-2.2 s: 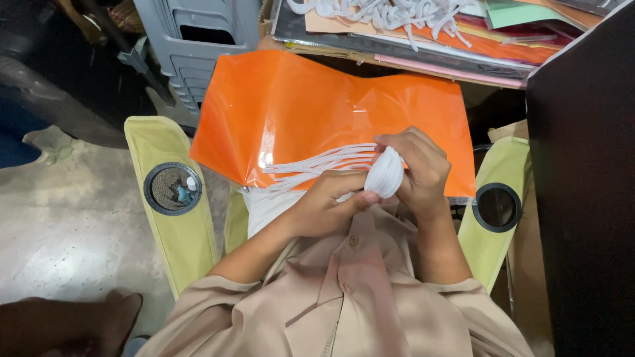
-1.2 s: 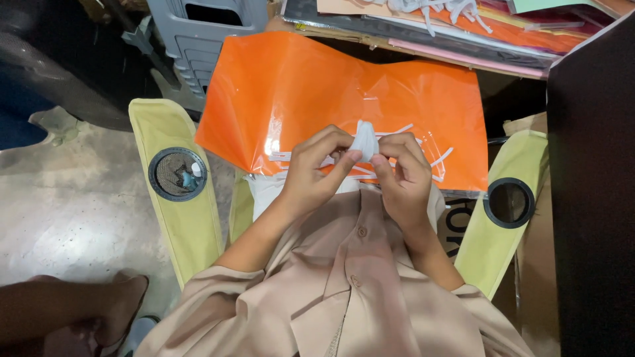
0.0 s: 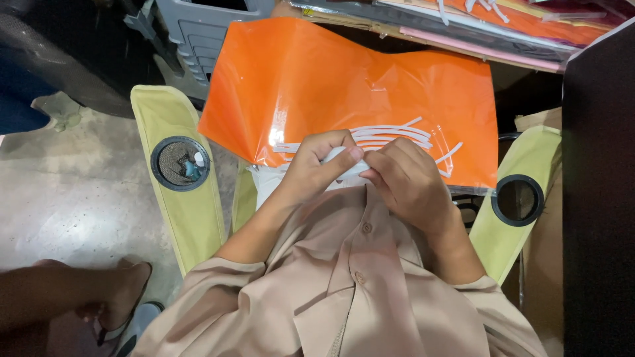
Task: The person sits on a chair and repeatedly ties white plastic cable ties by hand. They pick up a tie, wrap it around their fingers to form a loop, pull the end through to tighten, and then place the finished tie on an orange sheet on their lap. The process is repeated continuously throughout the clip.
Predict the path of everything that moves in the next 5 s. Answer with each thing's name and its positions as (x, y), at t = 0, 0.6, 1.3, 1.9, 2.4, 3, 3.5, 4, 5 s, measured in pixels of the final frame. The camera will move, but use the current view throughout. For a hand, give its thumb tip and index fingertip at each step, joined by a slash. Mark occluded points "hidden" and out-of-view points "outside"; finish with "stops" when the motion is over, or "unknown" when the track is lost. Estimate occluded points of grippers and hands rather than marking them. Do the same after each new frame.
white pipe-cleaner petal bundle: (349, 164) (349, 169) (387, 85) hidden hidden hidden hidden hidden hidden
small bunch of white pipe-cleaner ties: hidden hidden hidden hidden hidden (374, 124) (372, 122) (396, 97) (428, 86)
left hand: (362, 148)/(357, 168) (344, 141)/(349, 165) (287, 111)/(301, 98) (228, 97)/(241, 93) (315, 155)/(317, 132) (313, 165)/(324, 143) (311, 163)/(322, 146) (366, 125)/(370, 96) (428, 85)/(419, 117)
right hand: (366, 173)/(364, 159) (364, 168)/(360, 174) (413, 98)/(411, 101) outside (418, 100)/(411, 90) (426, 132)/(424, 116) (422, 127)/(423, 125) (447, 100)/(445, 100) (448, 90)/(440, 80)

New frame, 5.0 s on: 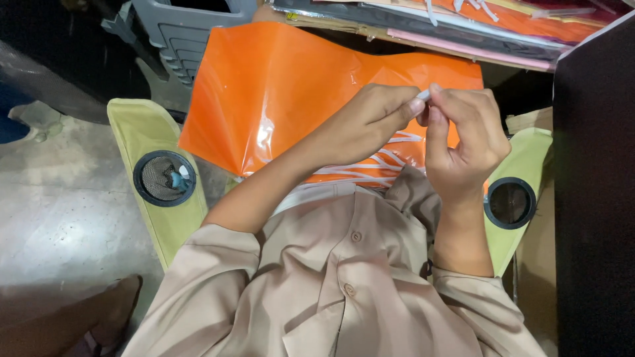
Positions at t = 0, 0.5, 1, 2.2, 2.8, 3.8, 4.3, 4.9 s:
small bunch of white pipe-cleaner ties: (421, 97) (318, 51) (288, 88) (383, 149) (380, 176) (361, 211) (270, 254) (138, 317)
left hand: (422, 101)/(413, 130) outside/(290, 8) outside/(135, 26) (379, 147)/(376, 178) (384, 175)/(376, 208) (357, 226)/(347, 246) unknown
right hand: (442, 102)/(433, 92) (320, 62)/(307, 83) (378, 138)/(373, 152) (386, 146)/(392, 150) (388, 174)/(394, 169) (401, 213)/(419, 222) unknown

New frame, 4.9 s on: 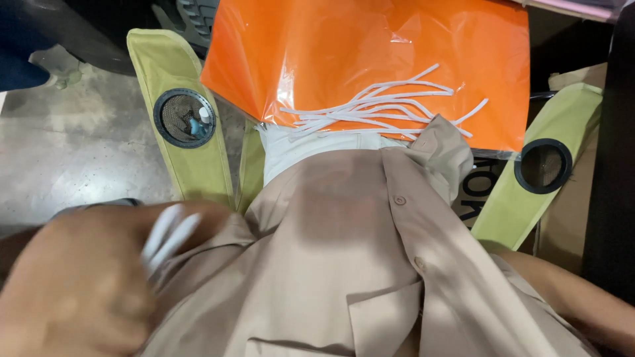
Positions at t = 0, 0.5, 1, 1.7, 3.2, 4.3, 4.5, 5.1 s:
small bunch of white pipe-cleaner ties: (165, 241) (374, 125) (340, 103) (336, 99) (338, 118) (397, 102) (398, 105) (394, 125)
left hand: (115, 225)/(143, 224) (380, 83)/(376, 103) (292, 35)/(284, 59) (332, 67)/(336, 90) (301, 52)/(306, 80) (401, 92)/(402, 111) (396, 98)/(396, 131) (389, 129)/(380, 157)
right hand: (544, 168)/(546, 165) (414, 129)/(408, 122) (377, 130)/(362, 136) (356, 128)/(356, 157) (357, 142)/(352, 168) (405, 96)/(408, 100) (405, 98)/(410, 101) (392, 129)/(395, 114)

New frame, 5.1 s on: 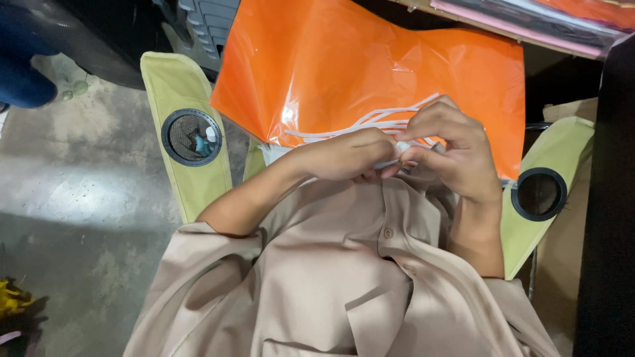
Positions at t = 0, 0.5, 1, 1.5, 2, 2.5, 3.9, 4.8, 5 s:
small bunch of white pipe-cleaner ties: (400, 150) (407, 162) (375, 106) (379, 115) (384, 108) (434, 97) (398, 137) (419, 115) (410, 123)
left hand: (394, 153)/(385, 179) (409, 170)/(403, 191) (375, 90)/(390, 109) (378, 103)/(394, 116) (383, 98)/(397, 112) (355, 120)/(350, 117) (396, 124)/(394, 120) (384, 77)/(402, 67) (380, 80)/(390, 98)
right hand: (397, 153)/(401, 139) (408, 162)/(408, 153) (373, 131)/(416, 101) (382, 130)/(387, 135) (393, 128)/(404, 141) (440, 115)/(446, 119) (409, 116)/(411, 107) (443, 113)/(442, 105) (427, 117)/(426, 116)

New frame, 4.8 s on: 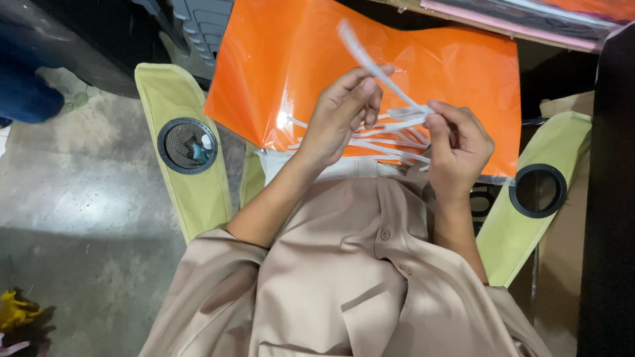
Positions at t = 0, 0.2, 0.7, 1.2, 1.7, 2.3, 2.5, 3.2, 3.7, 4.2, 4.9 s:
small bunch of white pipe-cleaner ties: (409, 116) (399, 125) (365, 129) (374, 156) (380, 148) (383, 152) (382, 153) (353, 123) (351, 122) (340, 117) (310, 119)
left hand: (371, 81)/(390, 70) (366, 84)/(378, 101) (285, 62)/(299, 40) (310, 73)/(331, 94) (388, 97)/(419, 86) (397, 100)/(428, 93) (397, 96)/(427, 101) (304, 21)/(333, 24) (305, 28)/(333, 31) (278, 23)/(304, 27) (164, 13)/outside
right hand: (433, 114)/(432, 106) (417, 118)/(417, 117) (427, 149)/(423, 150) (489, 136)/(462, 142) (400, 119)/(405, 121) (393, 112)/(392, 116) (387, 111)/(389, 118) (365, 145)/(363, 155) (358, 144)/(359, 162) (356, 140)/(357, 163) (346, 147)/(348, 169)

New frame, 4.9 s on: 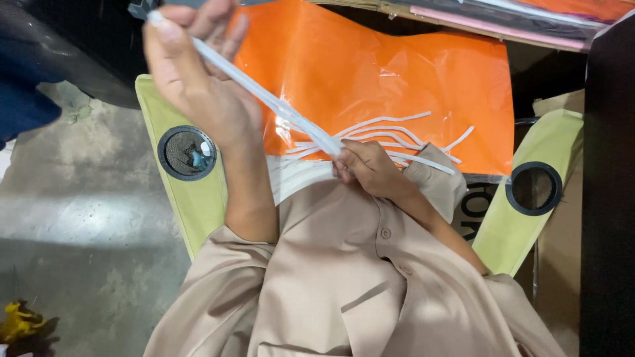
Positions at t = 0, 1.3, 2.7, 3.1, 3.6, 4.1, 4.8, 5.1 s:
small bunch of white pipe-cleaner ties: (303, 124) (327, 119) (367, 140) (369, 141) (377, 139) (382, 146) (376, 149) (391, 144)
left hand: (161, 30)/(188, 16) outside (356, 146)/(355, 167) (355, 141)/(349, 152) (365, 137)/(363, 153) (373, 145)/(361, 156) (365, 150)/(357, 171) (364, 147)/(370, 146)
right hand: (340, 151)/(342, 172) (342, 149)/(337, 156) (375, 130)/(370, 139) (372, 137)/(375, 142) (383, 141)/(373, 147) (384, 146)/(387, 156) (380, 153)/(380, 149) (384, 138)/(381, 154)

